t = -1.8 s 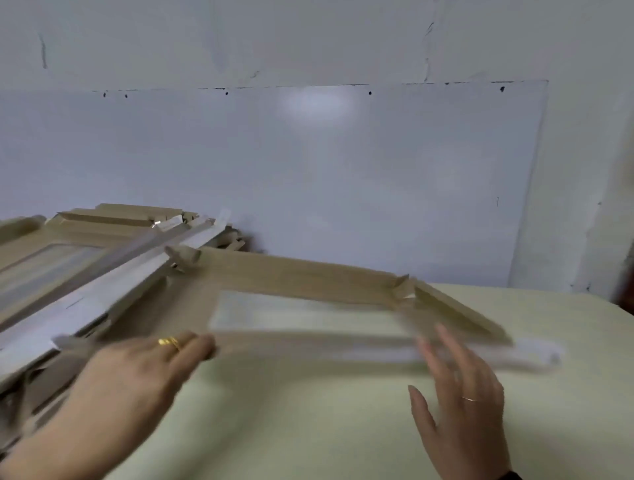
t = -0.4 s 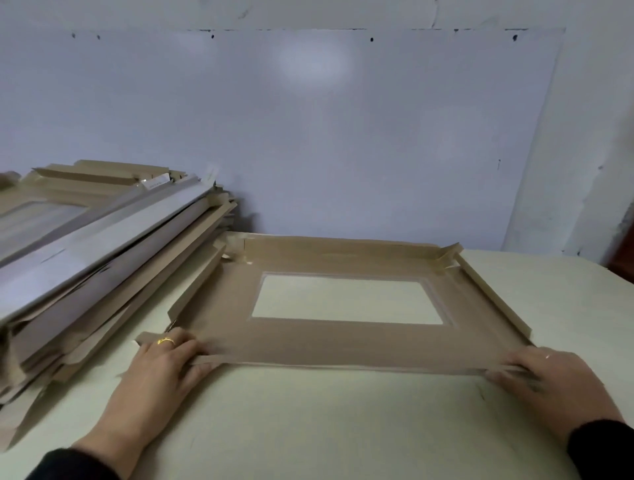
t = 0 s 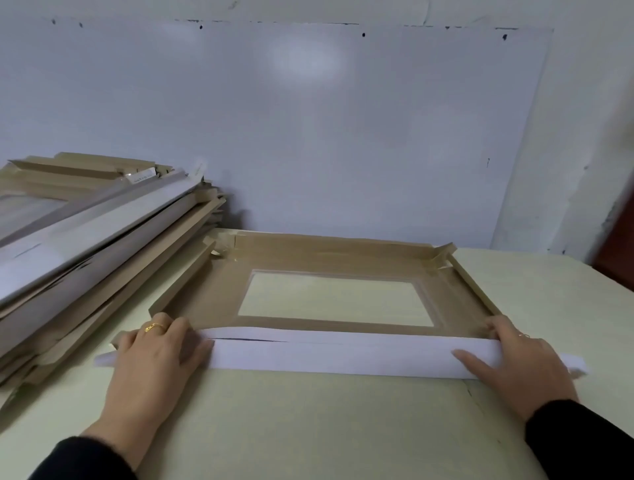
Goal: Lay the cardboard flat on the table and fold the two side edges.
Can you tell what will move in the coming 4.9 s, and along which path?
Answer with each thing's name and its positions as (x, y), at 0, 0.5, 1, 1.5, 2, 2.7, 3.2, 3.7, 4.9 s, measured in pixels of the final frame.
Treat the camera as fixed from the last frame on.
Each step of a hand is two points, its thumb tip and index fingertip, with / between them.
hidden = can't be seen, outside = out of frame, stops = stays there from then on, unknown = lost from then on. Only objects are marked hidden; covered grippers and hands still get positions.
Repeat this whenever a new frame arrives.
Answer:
brown and white cardboard box blank with window: (336, 302) (333, 302) (334, 301) (332, 301) (335, 302) (336, 299) (335, 301) (331, 303) (372, 306)
left hand: (200, 349)/(185, 353) (296, 346)/(309, 320) (199, 372)/(204, 320) (182, 337)/(171, 348) (189, 323)/(162, 314) (274, 319)/(272, 325) (273, 321)/(277, 302) (205, 316)/(198, 293) (282, 329)/(299, 311)
right hand: (460, 351)/(487, 344) (338, 373)/(327, 332) (461, 381)/(448, 339) (483, 352)/(488, 368) (473, 343)/(491, 358) (467, 339)/(472, 323) (359, 354)/(343, 332) (416, 334)/(413, 306) (391, 341)/(403, 364)

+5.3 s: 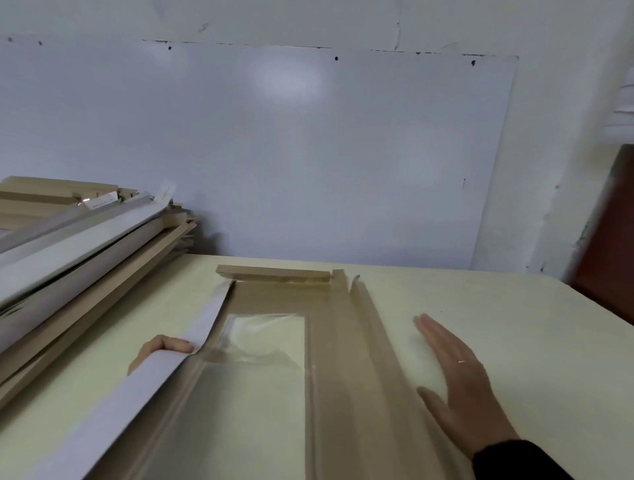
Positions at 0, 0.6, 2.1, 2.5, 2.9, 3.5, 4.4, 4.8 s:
brown and white cardboard box blank with window: (321, 342) (281, 336) (302, 342) stops
right hand: (412, 375)/(411, 321) (386, 411)/(358, 399) (450, 394)/(483, 420) (443, 400)/(470, 388) (314, 428)/(300, 390) (439, 421)/(433, 364) (447, 374)/(474, 395) (443, 372)/(444, 379)

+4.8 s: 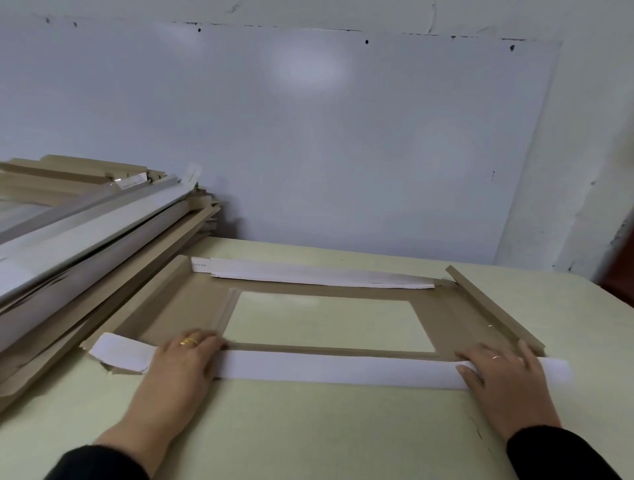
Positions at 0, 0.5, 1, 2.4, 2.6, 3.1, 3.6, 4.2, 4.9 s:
brown and white cardboard box blank with window: (327, 323) (326, 322) (328, 322) (360, 318) (351, 311) (337, 308) (332, 315) (332, 310) (334, 309)
left hand: (210, 357)/(221, 354) (302, 360)/(303, 330) (251, 351)/(222, 323) (304, 380)/(321, 384) (267, 359)/(282, 369) unknown
right hand: (468, 363)/(466, 370) (377, 365)/(363, 335) (466, 358)/(461, 348) (333, 465)/(337, 418) (405, 479)/(419, 435) (384, 446)/(370, 456) outside/(366, 436) (377, 386)/(396, 389) (382, 428)/(376, 405)

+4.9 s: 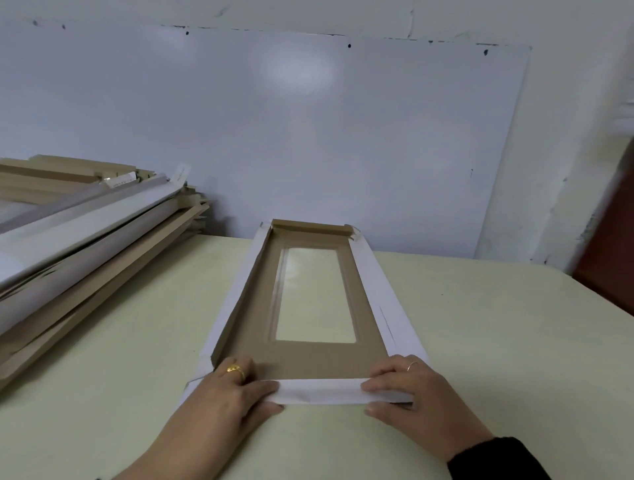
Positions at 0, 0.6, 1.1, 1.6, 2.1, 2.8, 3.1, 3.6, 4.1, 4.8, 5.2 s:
left hand: (285, 386)/(275, 402) (302, 380)/(297, 364) (298, 362)/(292, 322) (298, 372)/(297, 359) (205, 329)/(221, 330) (165, 415)/(209, 364) (182, 384)/(207, 382) (233, 360)/(256, 358) (230, 361)/(252, 356) (218, 365)/(255, 353) (208, 373)/(232, 366)
right hand: (358, 403)/(353, 383) (359, 376)/(366, 371) (331, 369)/(335, 330) (323, 392)/(360, 395) (329, 405)/(348, 389) (317, 467)/(289, 447) (309, 474)/(288, 455) (326, 400)/(318, 397) (467, 407)/(411, 391) (400, 377)/(404, 378) (460, 414)/(385, 358)

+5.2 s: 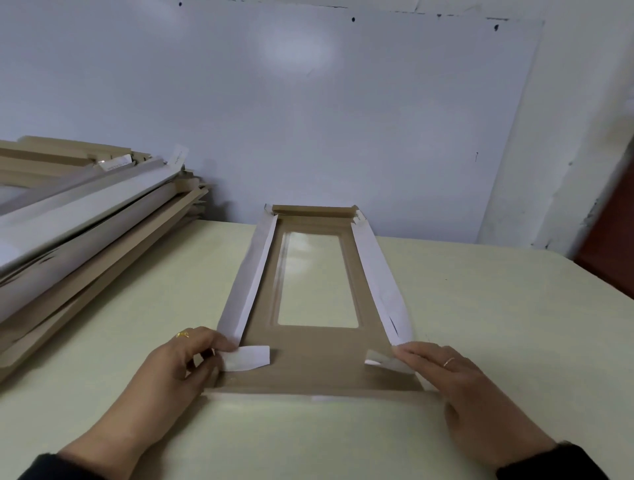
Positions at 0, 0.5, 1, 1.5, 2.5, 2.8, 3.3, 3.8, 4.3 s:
left hand: (215, 358)/(240, 352) (224, 382)/(243, 341) (231, 348)/(223, 321) (253, 369)/(248, 360) (292, 391)/(283, 388) (289, 395)/(282, 389) (298, 370)/(283, 386) (361, 391)/(375, 396) (357, 400)/(364, 408)
right hand: (468, 396)/(393, 343) (404, 367)/(396, 372) (399, 354)/(402, 333) (387, 368)/(399, 367) (408, 323)/(383, 327) (399, 316)/(414, 347) (397, 352)/(400, 347) (378, 379)/(381, 391) (392, 307)/(355, 299)

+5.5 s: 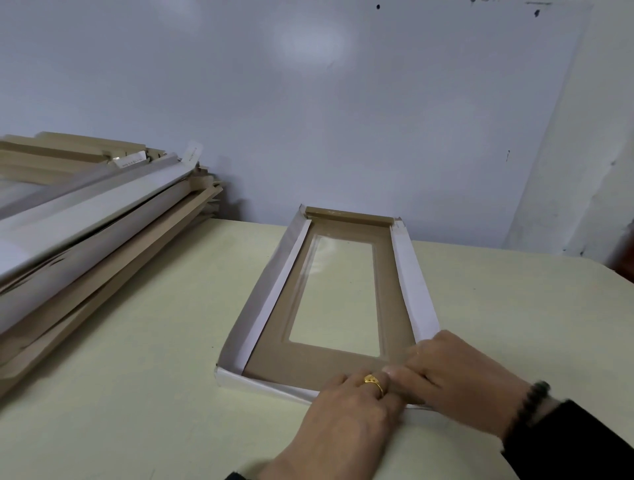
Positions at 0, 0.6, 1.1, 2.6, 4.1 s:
brown and white cardboard box blank with window: (340, 294) (347, 291) (353, 290) (332, 300) (377, 301)
left hand: (381, 425)/(394, 429) (352, 433)/(339, 424) (306, 390)/(274, 396) (394, 458)/(360, 431) (265, 341)/(273, 317)
right hand: (376, 363)/(423, 381) (435, 370)/(439, 398) (420, 398)/(432, 396) (411, 373)/(392, 385) (463, 357)/(455, 343)

